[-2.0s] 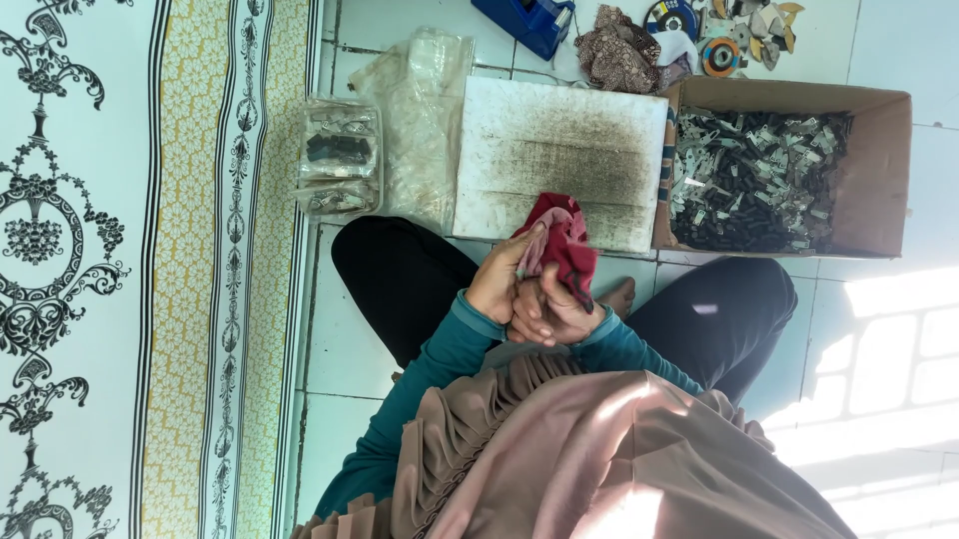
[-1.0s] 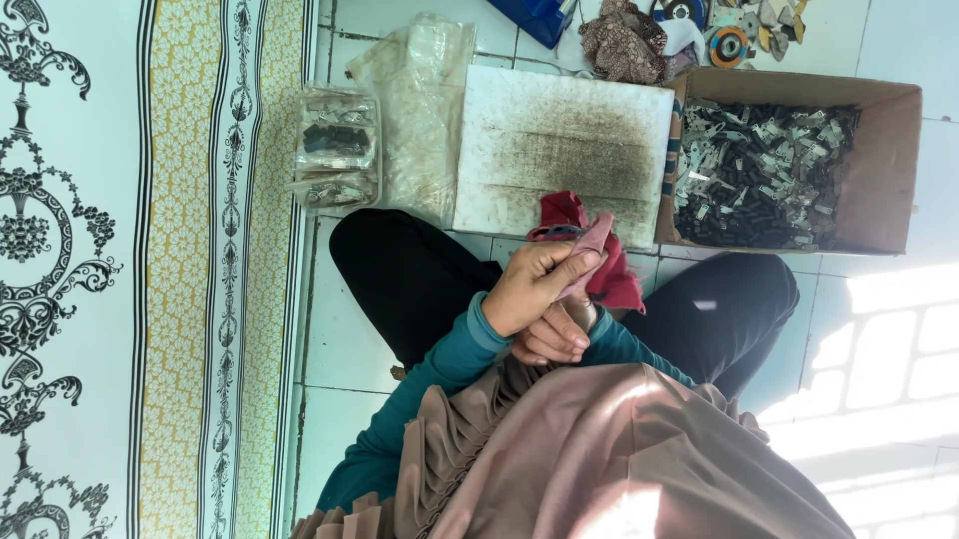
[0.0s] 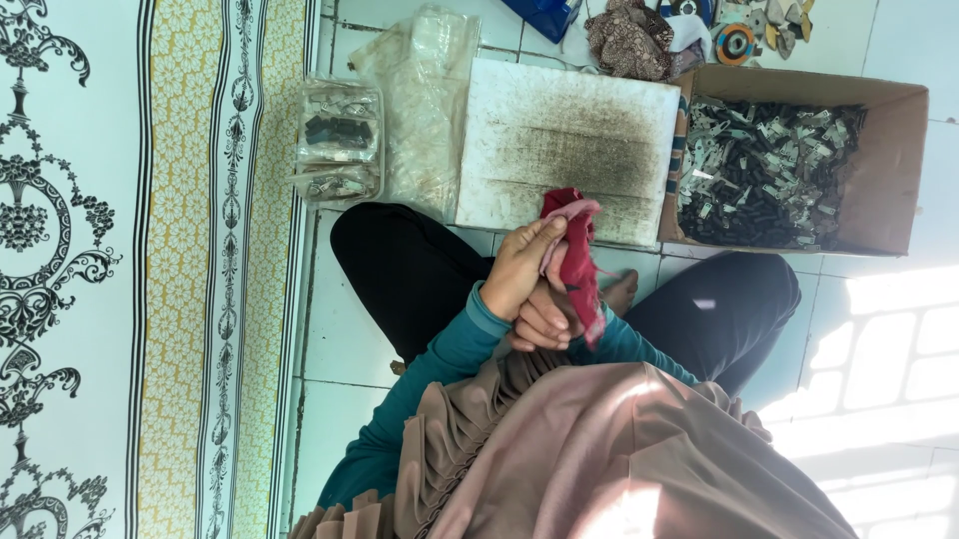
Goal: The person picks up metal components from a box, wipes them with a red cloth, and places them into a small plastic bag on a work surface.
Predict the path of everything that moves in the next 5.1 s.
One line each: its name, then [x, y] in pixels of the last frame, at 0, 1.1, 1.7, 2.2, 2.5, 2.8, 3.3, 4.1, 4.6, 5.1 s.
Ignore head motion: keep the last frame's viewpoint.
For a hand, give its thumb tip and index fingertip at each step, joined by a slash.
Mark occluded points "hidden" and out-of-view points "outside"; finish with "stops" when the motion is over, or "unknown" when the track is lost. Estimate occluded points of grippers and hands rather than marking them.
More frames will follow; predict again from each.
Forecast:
red and pink cloth: [572, 249] [534, 209] [524, 214] [551, 206] [567, 216] [595, 183] outside [652, 11] stops
left hand: [580, 214]/[572, 258] [511, 203]/[527, 206] [464, 197]/[489, 189] [610, 238]/[602, 215] [639, 280]/[634, 239] [617, 288]/[625, 272] [558, 272]/[565, 259] [571, 286]/[583, 273] [690, 164]/[716, 156] [675, 165]/[673, 151]
right hand: [586, 252]/[532, 328] [610, 247]/[526, 211] [557, 264]/[511, 221] [602, 192]/[597, 182] [654, 181]/[643, 176] [716, 80]/[691, 77] outside [722, 120]/[724, 109] [725, 148]/[728, 141] [696, 144]/[699, 136]

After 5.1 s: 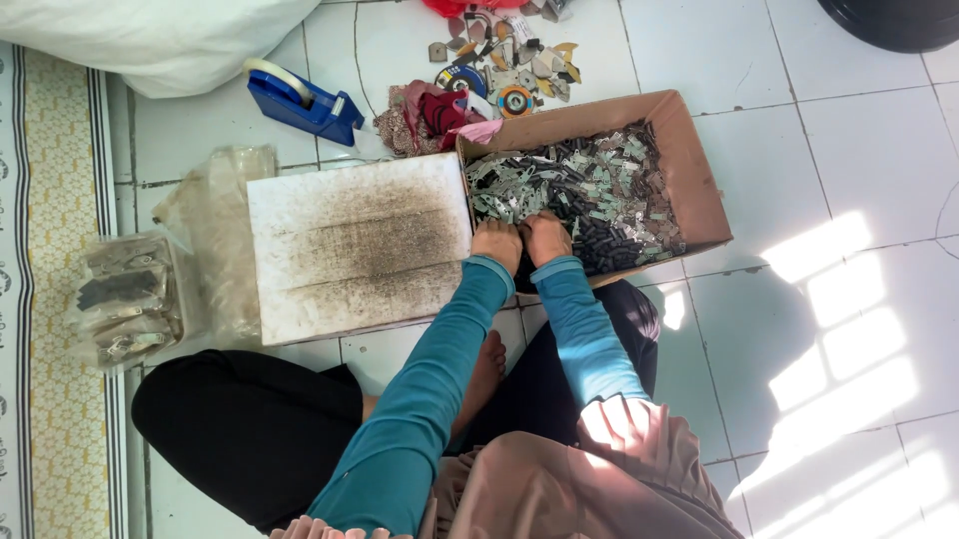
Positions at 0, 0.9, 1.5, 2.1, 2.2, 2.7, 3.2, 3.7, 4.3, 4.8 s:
flat metal blade: hidden [464, 265] [334, 259] [341, 273] stops
flat metal blade: hidden hidden hidden hidden hidden hidden hidden [391, 250] [369, 260] [355, 266]
left hand: [510, 248]/[506, 235] [466, 278]/[465, 260] [344, 293]/[336, 276] [523, 247]/[527, 238] [514, 245]/[513, 245] [514, 239]/[502, 229] [515, 234]/[519, 225] [345, 292]/[329, 275] [348, 282]/[328, 259] [437, 253]/[440, 232]
right hand: [521, 225]/[524, 216] [471, 248]/[473, 259] [335, 256]/[337, 247] [540, 234]/[540, 228] [549, 231]/[549, 226] [530, 230]/[530, 227] [518, 234]/[521, 229] [405, 251]/[404, 244] [372, 250]/[375, 243] [474, 225]/[472, 215]

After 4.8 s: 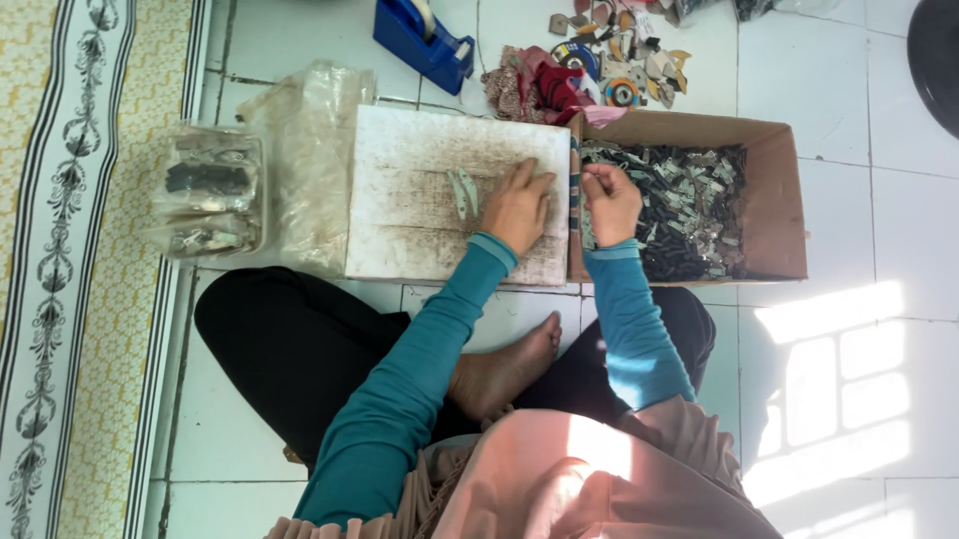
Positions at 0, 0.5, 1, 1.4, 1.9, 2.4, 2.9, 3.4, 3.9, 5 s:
flat metal blade: hidden hidden hidden [622, 201] [489, 206] [456, 193] [468, 189] stops
left hand: [546, 195]/[553, 176] [588, 222]/[585, 214] [585, 211]/[587, 202] [608, 207]/[604, 207] [500, 226]/[500, 222] [467, 227]/[465, 212] [594, 211]/[606, 201] [577, 218]/[575, 210] [598, 207]/[605, 186] [483, 211]/[489, 194]
right hand: [586, 177]/[586, 168] [585, 233]/[586, 207] [603, 213]/[597, 201] [613, 201]/[615, 189] [502, 204]/[507, 170] [473, 188]/[470, 156] [624, 196]/[629, 181] [595, 215]/[597, 202] [607, 204]/[608, 206] [502, 193]/[505, 180]

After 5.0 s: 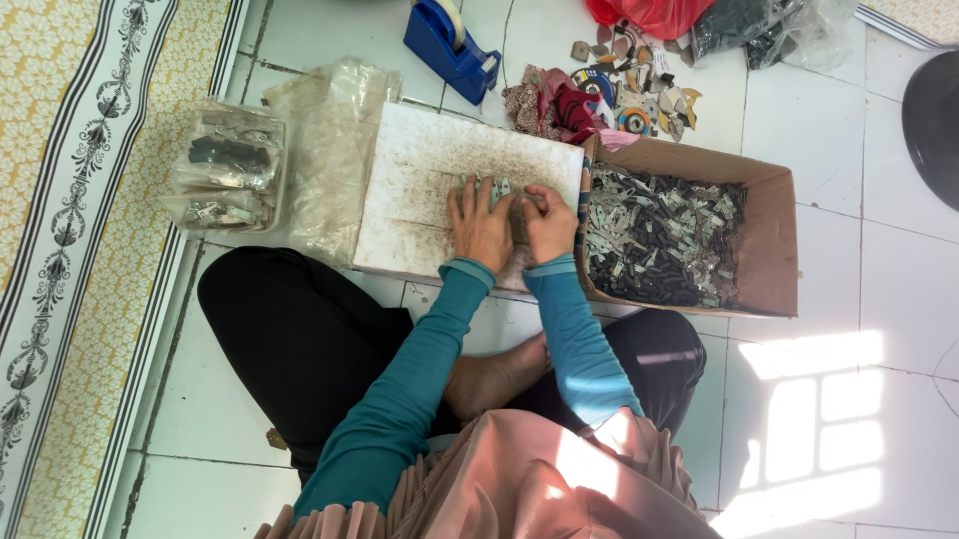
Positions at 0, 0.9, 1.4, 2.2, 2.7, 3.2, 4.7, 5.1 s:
left hand: [503, 214]/[511, 198] [590, 245]/[584, 238] [614, 238]/[613, 238] [504, 222]/[510, 203] [553, 224]/[562, 207] [596, 252]/[599, 249] [455, 247]/[459, 234] [467, 245]/[468, 230]
right hand: [523, 199]/[527, 187] [613, 234]/[610, 227] [611, 243]/[607, 239] [517, 212]/[521, 194] [583, 209]/[586, 194] [607, 251]/[604, 234] [477, 239]/[479, 221] [482, 236]/[485, 216]

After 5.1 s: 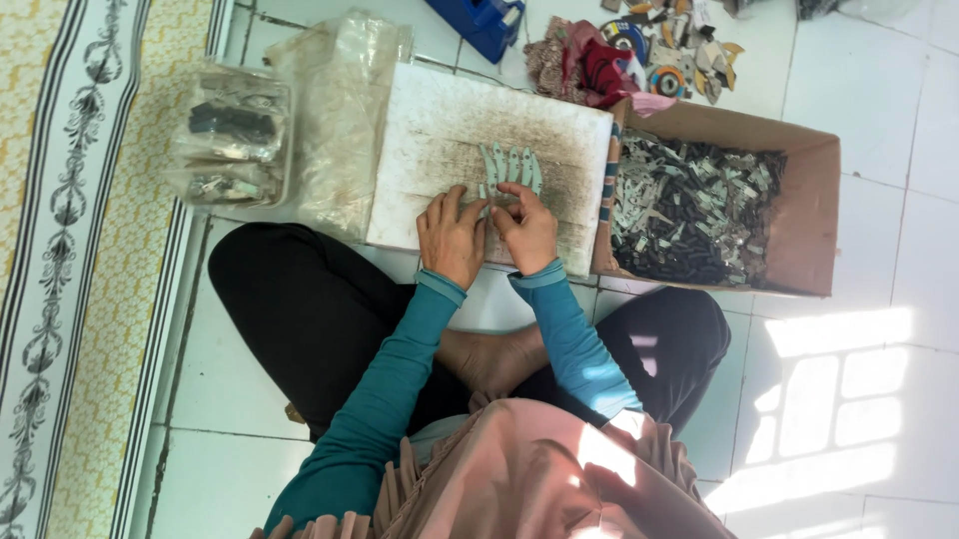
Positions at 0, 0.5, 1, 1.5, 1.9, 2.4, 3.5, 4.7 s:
flat metal blade: hidden hidden hidden [656, 192] [658, 197] [514, 222] [494, 207] [487, 217]
left hand: [482, 220]/[483, 204] [632, 242]/[634, 242] [617, 229]/[612, 219] [638, 239]/[639, 232] [630, 268]/[630, 262] [481, 229]/[494, 213] [479, 224]/[479, 204] [618, 243]/[613, 239]
right hand: [497, 211]/[501, 189] [664, 207]/[665, 195] [650, 215]/[648, 206] [676, 200]/[672, 199] [679, 205]/[678, 201] [537, 207]/[534, 205] [493, 206]/[499, 190] [643, 236]/[640, 222]

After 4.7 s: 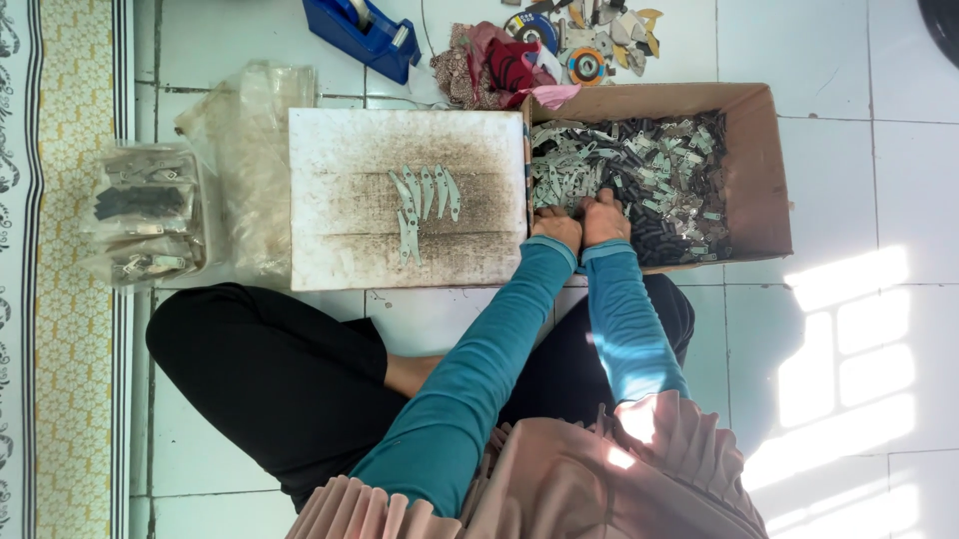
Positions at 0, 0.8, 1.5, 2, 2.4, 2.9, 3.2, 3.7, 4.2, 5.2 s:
flat metal blade: hidden [452, 223] [392, 245] [404, 245] stops
left hand: [562, 235]/[558, 231] [390, 249]/[401, 228] [386, 253]/[381, 235] [548, 217]/[557, 202] [543, 225]/[533, 212] [537, 225]/[530, 216] [538, 226]/[532, 215] [548, 241]/[544, 235] [554, 245]/[545, 243] [559, 243]/[550, 243]
right hand: [588, 222]/[584, 208] [463, 227]/[471, 203] [412, 246]/[415, 209] [590, 195]/[594, 182] [568, 192]/[577, 178] [540, 196]/[547, 185] [537, 203]/[540, 195] [526, 176]/[532, 166] [516, 186]/[525, 178] [564, 192]/[565, 196]

